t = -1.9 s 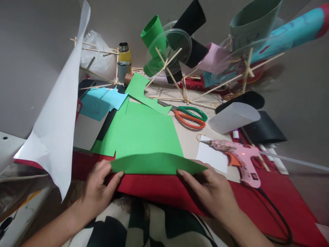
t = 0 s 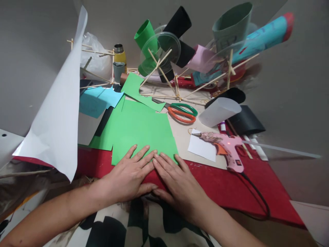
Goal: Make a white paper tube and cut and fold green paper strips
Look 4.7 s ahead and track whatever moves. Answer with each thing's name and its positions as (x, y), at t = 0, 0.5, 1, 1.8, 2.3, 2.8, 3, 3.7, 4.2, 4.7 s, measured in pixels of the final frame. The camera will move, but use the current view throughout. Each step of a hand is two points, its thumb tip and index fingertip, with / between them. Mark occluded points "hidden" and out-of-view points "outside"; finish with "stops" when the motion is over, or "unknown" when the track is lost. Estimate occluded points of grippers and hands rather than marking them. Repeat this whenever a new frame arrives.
large green paper sheet: (144, 140) (145, 141) (147, 143) (140, 150) (151, 164) (154, 172) (148, 171) (156, 158) (150, 146) (152, 170)
left hand: (156, 187)/(160, 160) (128, 183)/(131, 152) (118, 154)/(115, 137) (111, 158)/(105, 140) (112, 170)/(105, 154) (121, 178)/(123, 162) (121, 178)/(126, 165) (119, 153)/(124, 149) (121, 139)/(123, 140) (125, 146)/(125, 148)
right hand: (156, 185)/(153, 163) (162, 190)/(164, 160) (175, 148)/(175, 134) (169, 158)/(169, 140) (191, 180)/(181, 155) (196, 196)/(183, 160) (194, 186)/(190, 155) (180, 169)/(171, 162) (178, 152)/(168, 144) (178, 151)/(176, 151)

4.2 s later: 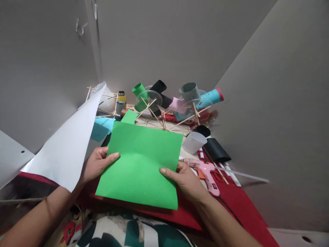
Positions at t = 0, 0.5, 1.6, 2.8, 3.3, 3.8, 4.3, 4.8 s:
large green paper sheet: (141, 165) (142, 184) (143, 177) (137, 198) (136, 188) (134, 192) (168, 161) (145, 149)
left hand: (121, 156)/(122, 159) (123, 163)/(123, 165) (125, 164)/(122, 164) (147, 172)/(131, 176) (145, 166)/(130, 167) (142, 172)/(129, 174) (125, 136)/(123, 143) (115, 127)/(130, 143)
right hand: (161, 170)/(156, 164) (161, 170)/(161, 170) (162, 164)/(167, 167) (159, 176)/(164, 186) (170, 153)/(161, 150) (143, 174)/(158, 179) (182, 152)/(186, 161) (159, 148)/(159, 149)

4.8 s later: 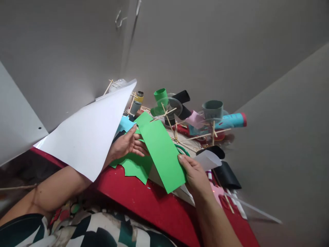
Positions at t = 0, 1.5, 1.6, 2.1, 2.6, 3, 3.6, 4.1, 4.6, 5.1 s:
large green paper sheet: (162, 155) (149, 154) (147, 151) (144, 144) (153, 156) (158, 163) (172, 166) (178, 157) (177, 151) (158, 171)
left hand: (137, 125)/(147, 144) (145, 138)/(145, 144) (144, 137)/(146, 140) (139, 130)/(140, 132) (152, 145)/(150, 154) (159, 161)/(153, 170) (161, 177)/(151, 176) (159, 166)/(151, 164) (150, 150)/(148, 153) (154, 163)/(154, 165)
right hand: (177, 157)/(174, 158) (160, 163)/(162, 177) (160, 164)/(162, 178) (172, 160)/(172, 175) (163, 161)/(169, 175) (171, 154)/(172, 167) (192, 151)/(189, 165) (199, 150)/(191, 159) (217, 152)/(225, 147) (164, 169)/(163, 161)

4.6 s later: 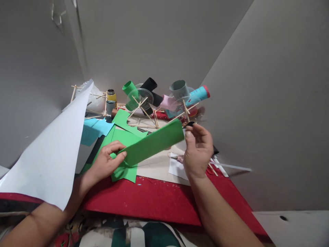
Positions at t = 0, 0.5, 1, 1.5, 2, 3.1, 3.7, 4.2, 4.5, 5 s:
large green paper sheet: (152, 144) (136, 171) (130, 174) (131, 167) (130, 145) (134, 143) (131, 143) (132, 143) (133, 144) (147, 158)
left hand: (126, 152)/(126, 155) (132, 164)/(132, 166) (127, 162)/(124, 171) (112, 144)/(111, 152) (105, 133)/(102, 136) (109, 134)/(109, 136) (100, 133)/(110, 131) (102, 135)/(110, 132) (105, 132)/(111, 132) (112, 139)/(110, 126)
right hand: (186, 133)/(191, 126) (141, 167)/(140, 159) (131, 165)/(139, 173) (162, 158)/(168, 169) (179, 137)/(175, 144) (162, 144)/(162, 132) (157, 147)/(159, 132) (161, 151)/(167, 133) (162, 151)/(161, 140) (177, 149)/(178, 150)

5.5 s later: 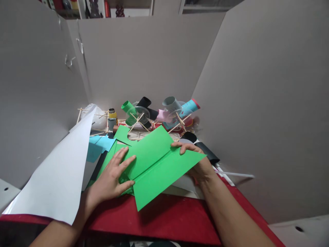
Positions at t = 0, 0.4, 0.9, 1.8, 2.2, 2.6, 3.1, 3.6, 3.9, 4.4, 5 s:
large green paper sheet: (157, 165) (156, 165) (161, 170) (159, 181) (146, 176) (136, 166) (140, 173) (137, 159) (136, 160) (140, 161) (144, 171)
left hand: (131, 181)/(135, 158) (129, 176)/(135, 160) (132, 189)/(138, 163) (126, 166)/(125, 156) (114, 153)/(115, 148) (112, 152)/(112, 148) (116, 154)/(113, 148) (116, 155)/(117, 154) (116, 158)/(117, 167) (117, 155)/(124, 155) (126, 163)/(126, 154)
right hand: (178, 151)/(182, 153) (178, 151)/(182, 154) (185, 150)/(185, 153) (190, 158)/(187, 158) (180, 159)/(179, 165) (175, 159)/(168, 163) (174, 158)/(166, 158) (166, 159)/(164, 160) (160, 156)/(163, 157) (161, 155)/(162, 144) (161, 157)/(159, 158)

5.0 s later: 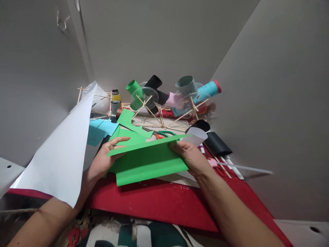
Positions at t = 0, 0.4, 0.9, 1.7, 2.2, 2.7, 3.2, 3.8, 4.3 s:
large green paper sheet: (148, 159) (148, 154) (151, 167) (156, 161) (136, 142) (140, 150) (137, 150) (135, 150) (134, 152)
left hand: (129, 150)/(129, 140) (128, 149)/(129, 139) (127, 157)/(127, 157) (128, 151)/(127, 149) (112, 134)/(116, 136) (116, 139)/(117, 135) (109, 145)/(102, 127) (146, 189)/(148, 163) (120, 186)/(122, 163)
right hand: (169, 145)/(165, 146) (167, 147)/(165, 146) (172, 148)/(169, 143) (178, 147)/(175, 134) (170, 150)/(169, 129) (169, 153)/(165, 152) (160, 152)/(163, 159) (158, 179)/(159, 156) (153, 188)/(153, 168)

